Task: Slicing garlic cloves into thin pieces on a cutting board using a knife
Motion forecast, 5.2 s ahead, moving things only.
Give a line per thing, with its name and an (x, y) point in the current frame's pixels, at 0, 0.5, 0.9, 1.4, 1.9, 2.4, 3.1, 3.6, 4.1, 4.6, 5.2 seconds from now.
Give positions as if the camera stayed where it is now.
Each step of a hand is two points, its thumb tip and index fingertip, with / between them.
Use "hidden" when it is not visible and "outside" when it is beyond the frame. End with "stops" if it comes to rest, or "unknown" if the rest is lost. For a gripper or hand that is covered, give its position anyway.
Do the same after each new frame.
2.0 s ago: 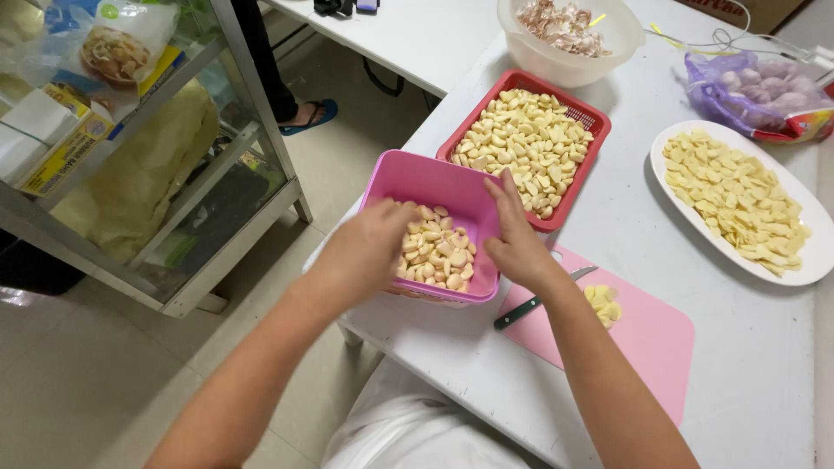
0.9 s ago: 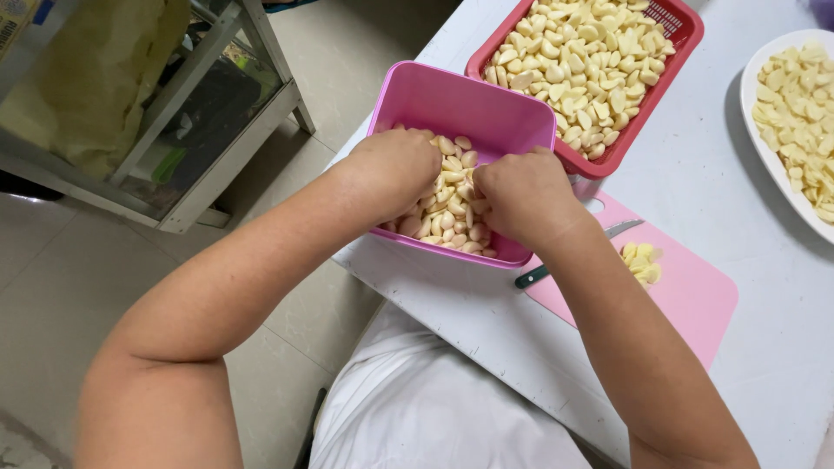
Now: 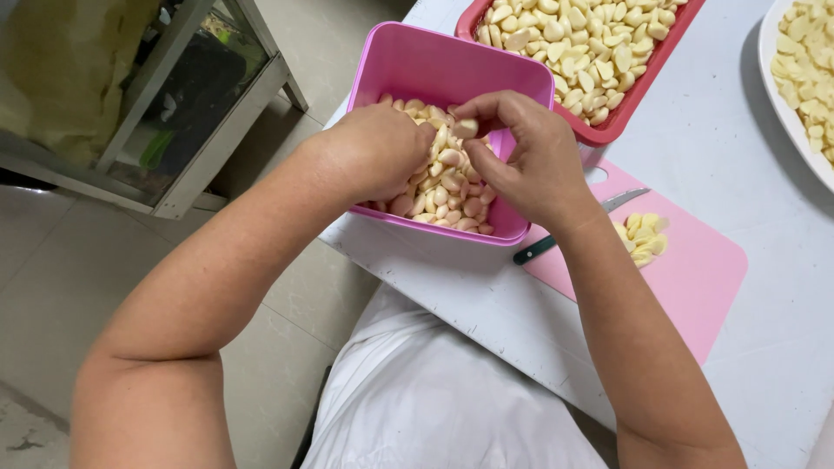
pink plastic container: (450, 134) (450, 134) (450, 134) (446, 133) (450, 134) (449, 134) (451, 136) (448, 138) (441, 136) (427, 135) (438, 134)
handful of peeled garlic cloves: hidden hidden hidden hidden hidden hidden hidden hidden (586, 95) (727, 257) (706, 271)
left hand: (408, 181)/(411, 148) (400, 146)/(430, 124) (364, 112)/(396, 60) (341, 118)/(330, 50) (347, 112)/(334, 49) (347, 111)/(331, 48) (345, 114)/(337, 52) (347, 109)/(335, 50) (353, 98)/(334, 54) (348, 106)/(334, 54) (358, 97)/(341, 55)
right hand: (464, 146)/(458, 114) (490, 141)/(455, 128) (447, 168)/(460, 165) (392, 154)/(371, 156) (425, 173)/(406, 161) (453, 166)/(426, 143) (394, 166)/(382, 159) (390, 160)/(390, 141) (634, 49)/(599, 49) (706, 236)/(703, 239) (705, 243)/(715, 226)

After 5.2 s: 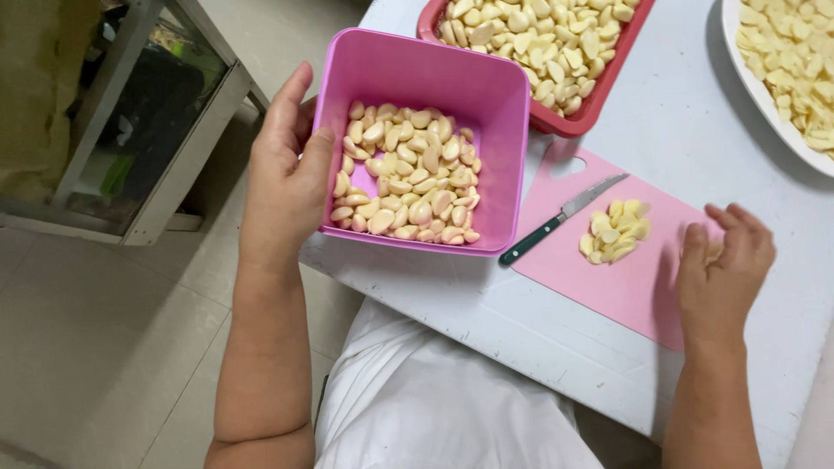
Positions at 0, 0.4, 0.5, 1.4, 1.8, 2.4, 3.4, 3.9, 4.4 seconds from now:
left hand: (331, 117)/(306, 71) (329, 111)/(307, 70) (324, 112)/(308, 69) (324, 134)/(314, 72) stops
right hand: (699, 228)/(708, 209) (496, 158)/(488, 146) (486, 153)/(482, 153) (352, 350)/(383, 332) (410, 151)/(376, 143) (432, 136)/(426, 138) (434, 167)/(388, 170) (394, 184)/(399, 171) (370, 177)/(368, 178)

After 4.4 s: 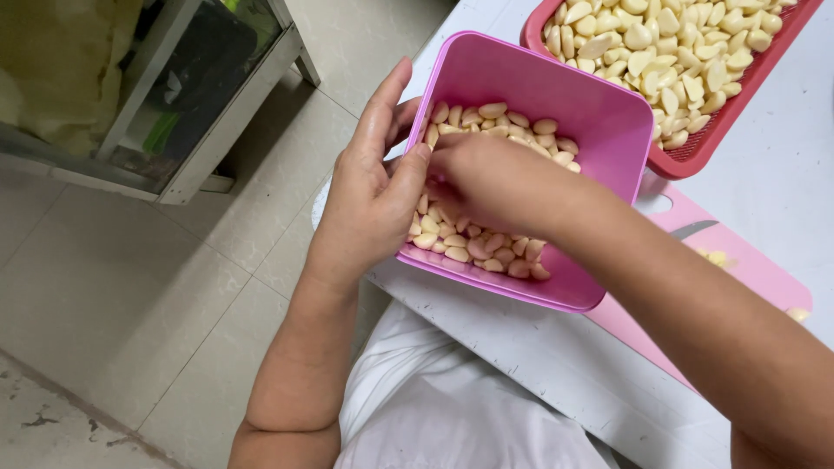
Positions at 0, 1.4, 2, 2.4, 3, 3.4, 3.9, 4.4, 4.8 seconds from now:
handful of peeled garlic cloves: hidden hidden hidden hidden (529, 186) (561, 179) (577, 165) (596, 148) (488, 136)
left hand: (417, 147)/(406, 64) (422, 151)/(413, 70) (425, 146)/(418, 66) (426, 149)/(421, 70) (422, 144)/(417, 67) (423, 142)/(416, 66) (422, 148)/(419, 70) (427, 143)/(424, 68) (428, 143)/(429, 71)
right hand: (444, 189)/(439, 189) (508, 224)/(510, 229) (527, 147)/(486, 104) (510, 177)/(499, 162) (481, 212)/(485, 201) (516, 194)/(519, 209) (484, 249)/(491, 243) (644, 96)/(585, 117) (486, 144)/(449, 131)

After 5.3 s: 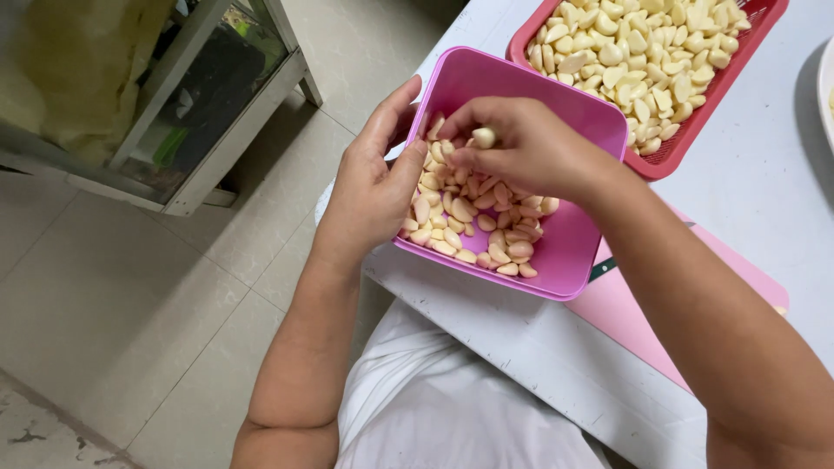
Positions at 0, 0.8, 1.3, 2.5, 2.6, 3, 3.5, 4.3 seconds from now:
small dark-handled knife: (618, 261) (618, 261) (618, 261) (666, 351) (655, 352) (636, 306) (660, 321) (615, 297)
handful of peeled garlic cloves: (483, 137) (827, 301) (816, 327) (747, 292) (749, 290) (748, 292) (748, 295) (764, 298)
small pile of garlic slices: (666, 282) (666, 282) (666, 282) (666, 282) (666, 282) (683, 276) (688, 276) (672, 260)
left hand: (420, 140)/(422, 80) (501, 226)/(510, 175) (566, 281)/(601, 260) (626, 370)/(656, 349) (617, 366)/(640, 348) (599, 323)/(624, 305) (619, 339)/(646, 319) (566, 317)/(600, 298)
right hand: (451, 159)/(442, 140) outside (811, 315)/(822, 306) (754, 291)/(756, 276) (757, 291)/(753, 276) (750, 293)/(755, 277) (748, 292)/(752, 280) outside

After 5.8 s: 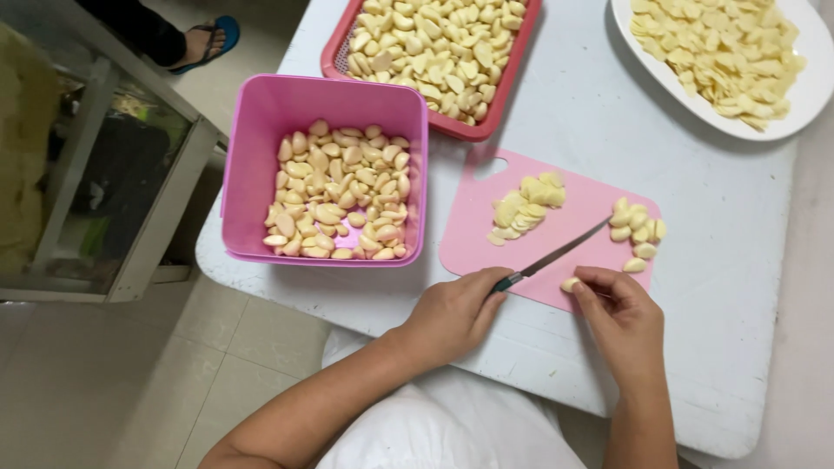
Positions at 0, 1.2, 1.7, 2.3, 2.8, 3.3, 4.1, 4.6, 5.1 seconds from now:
small dark-handled knife: (525, 274) (535, 281) (539, 281) (540, 281) (540, 281) (537, 279) (543, 282) (535, 285) (542, 281)
single peeled garlic clove: (571, 284) (575, 265) stops
left hand: (503, 293)/(513, 274) (502, 307)/(524, 279) (496, 314)/(526, 281) (487, 319)/(529, 281) (487, 318)/(529, 282) (487, 317)/(527, 279) (491, 320)/(530, 283) (483, 321)/(524, 285) (488, 319)/(531, 279)
right hand: (579, 286)/(582, 275) (573, 270)/(587, 264) stops

